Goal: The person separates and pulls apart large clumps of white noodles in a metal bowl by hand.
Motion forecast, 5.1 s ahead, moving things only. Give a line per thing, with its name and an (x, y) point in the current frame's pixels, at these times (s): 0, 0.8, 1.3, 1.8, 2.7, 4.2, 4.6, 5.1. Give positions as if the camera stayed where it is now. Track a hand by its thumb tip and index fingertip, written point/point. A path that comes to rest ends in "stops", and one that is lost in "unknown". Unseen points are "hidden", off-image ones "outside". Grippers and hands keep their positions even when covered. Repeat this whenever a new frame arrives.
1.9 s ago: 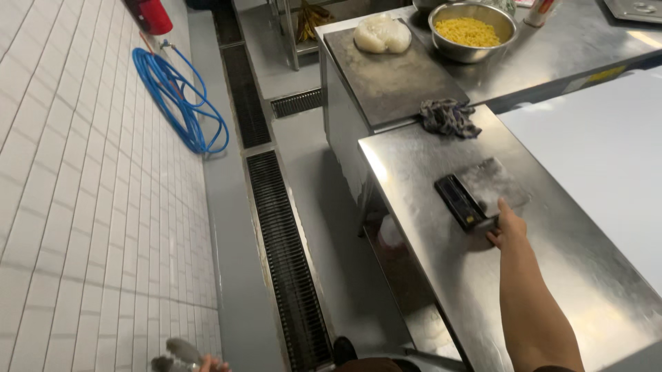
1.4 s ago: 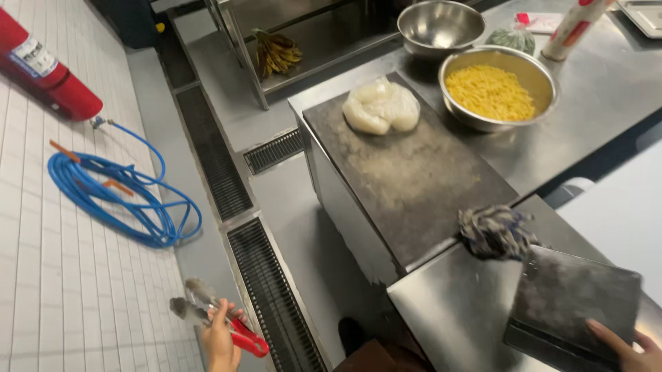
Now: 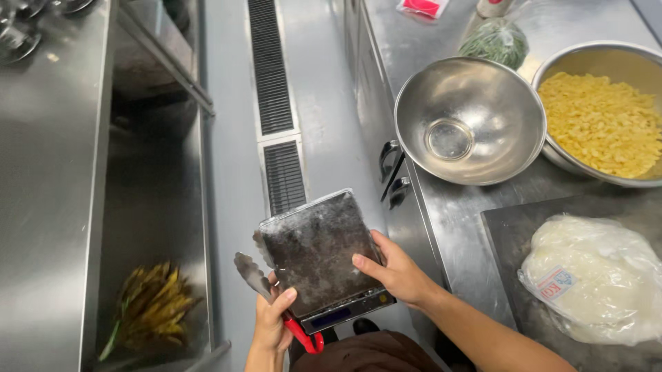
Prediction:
red-handled metal tongs: (277, 305) (254, 39) outside outside (491, 32) outside stops
black digital kitchen scale: (323, 260) (292, 56) outside outside stops
tied bag of chopped greens: (493, 48) (470, 47) outside (623, 185) outside outside stops
clear plastic noodle packet: hidden hidden hidden hidden (609, 264) (449, 130) (435, 149) (434, 147)
clump of white noodles: hidden hidden hidden hidden hidden hidden (506, 81) (503, 67)
left hand: (293, 294)/(293, 263) (263, 42)/(270, 40) outside outside (475, 45)/(478, 20) (491, 72)/(496, 69) (475, 73)/(462, 84) (482, 33)/(471, 51)
right hand: (356, 261)/(353, 237) (475, 29)/(486, 23) outside (656, 163)/(660, 170) outside (476, 89)/(480, 86) (498, 67)/(480, 98) (461, 72)/(470, 92)

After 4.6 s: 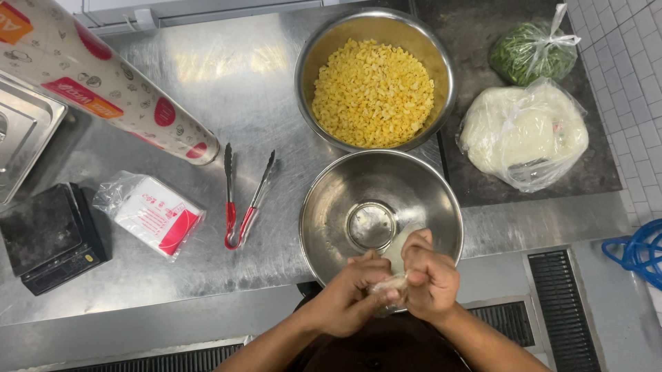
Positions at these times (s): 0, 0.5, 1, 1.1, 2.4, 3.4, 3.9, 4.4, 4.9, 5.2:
clear plastic noodle packet: (395, 274) (407, 289) (403, 287) (395, 287) (378, 241) (407, 234) (439, 219) (398, 180) (372, 158) (370, 165)
clump of white noodles: (403, 248) (404, 264) (394, 286) (393, 288) (379, 246) (400, 234) (402, 238) (399, 234) (390, 211) (393, 207)
left hand: (397, 293)/(396, 299) (389, 317)/(376, 301) (388, 310)/(376, 295) (377, 300)/(361, 291) (390, 290)/(354, 211) (397, 239)/(408, 229) (411, 208)/(419, 192) (386, 185)/(387, 186) (361, 154)/(361, 176) (349, 158)/(369, 164)
right hand: (410, 278)/(414, 278) (413, 331)/(413, 297) (406, 325)/(419, 311) (418, 332)/(434, 306) (394, 237)/(393, 227) (440, 199)/(435, 197) (392, 216)/(390, 197) (398, 176)/(391, 179) (380, 244)/(400, 214) (388, 240)/(401, 218)

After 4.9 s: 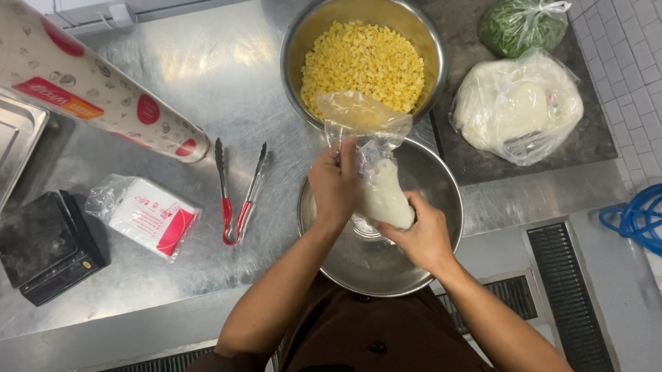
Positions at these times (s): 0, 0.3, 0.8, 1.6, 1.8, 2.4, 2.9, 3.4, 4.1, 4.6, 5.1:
clear plastic noodle packet: (367, 145) (366, 152) (342, 147) (283, 148) (266, 149) (264, 139) (267, 128) stops
clump of white noodles: (387, 196) (390, 192) (403, 209) (390, 206) (385, 209) (384, 194) (375, 202) (390, 201) (344, 205) stops
clear plastic noodle packet: hidden hidden hidden hidden hidden hidden hidden hidden hidden (535, 115) (633, 88)
clump of white noodles: hidden hidden hidden hidden hidden hidden hidden hidden hidden (535, 115) (627, 89)
left hand: (355, 140)/(356, 163) (342, 145)/(363, 150) (313, 146)/(333, 140) (256, 147)/(276, 151) (234, 152)/(254, 155) (265, 121)/(261, 153) (313, 195)/(292, 177) (308, 200)/(307, 184) (301, 188)/(275, 174) (536, 133)/(526, 120) (579, 94)/(543, 58)
right hand: (378, 230)/(397, 199) (386, 225)/(398, 203) (406, 233)/(414, 223) (386, 211)/(393, 191) (394, 216)/(382, 194) (365, 233)/(355, 199) (384, 200)/(399, 187) (396, 187)/(396, 183) (531, 125)/(536, 115) (518, 128)/(537, 101) outside

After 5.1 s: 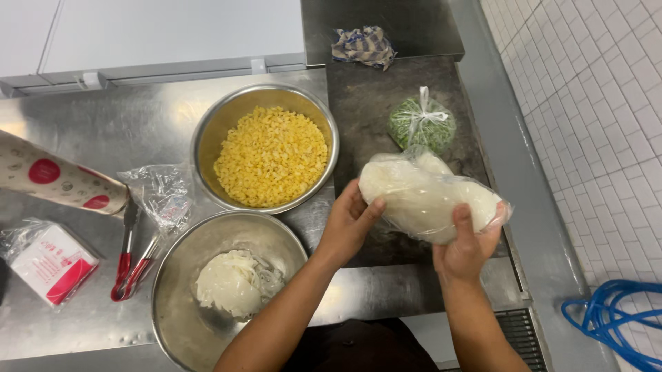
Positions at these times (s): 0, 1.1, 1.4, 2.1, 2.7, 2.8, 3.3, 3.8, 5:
clear plastic noodle packet: (432, 200) (231, 264) (214, 323) (244, 357) (245, 364) (243, 364) (239, 323) (227, 297) (222, 270)
clump of white noodles: (428, 200) (227, 257) (209, 322) (257, 319) (260, 319) (257, 322) (246, 300) (234, 329) (217, 288)
left hand: (385, 203)/(367, 166) (198, 260)/(204, 260) (159, 329)/(120, 307) outside outside outside outside (181, 297)/(182, 317) (186, 305)/(175, 309)
right hand: (460, 212)/(476, 194) (239, 268)/(247, 271) (236, 298)/(233, 297) (238, 358)/(260, 367) outside outside (293, 333)/(307, 309) (219, 325)/(232, 299) (203, 247)/(214, 243)

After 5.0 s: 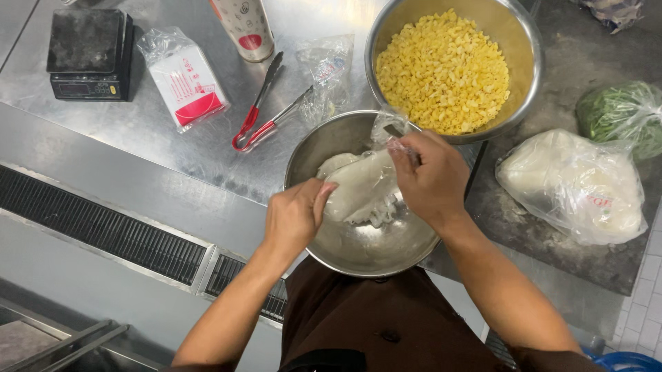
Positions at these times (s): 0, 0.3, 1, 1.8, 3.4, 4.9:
large plastic bag of noodle packs: (571, 187) (571, 187) (571, 187) (595, 182) (622, 212) (622, 212)
clear plastic noodle packet: (372, 174) (377, 172) (489, 183) (494, 212) stops
clump of white noodles: (360, 188) (367, 200) (389, 194) stops
left hand: (339, 191)/(326, 189) (374, 180)/(356, 190) (435, 149)/(428, 144) (583, 218)/(580, 208) (515, 294)/(605, 220) unknown
right hand: (389, 145)/(397, 146) (383, 161)/(389, 167) (471, 214)/(493, 186) (590, 209)/(643, 184) (660, 235)/(627, 230) unknown

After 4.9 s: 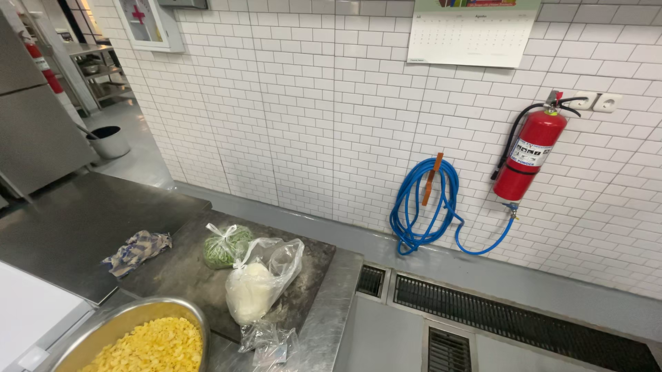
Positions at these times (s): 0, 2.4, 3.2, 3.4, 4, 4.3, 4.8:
large plastic bag of noodle packs: (261, 279) (261, 279) (261, 279) (261, 279) (261, 279) (261, 279) (282, 236)
clear plastic noodle packet: hidden hidden outside outside (258, 351) (281, 325) (289, 316)

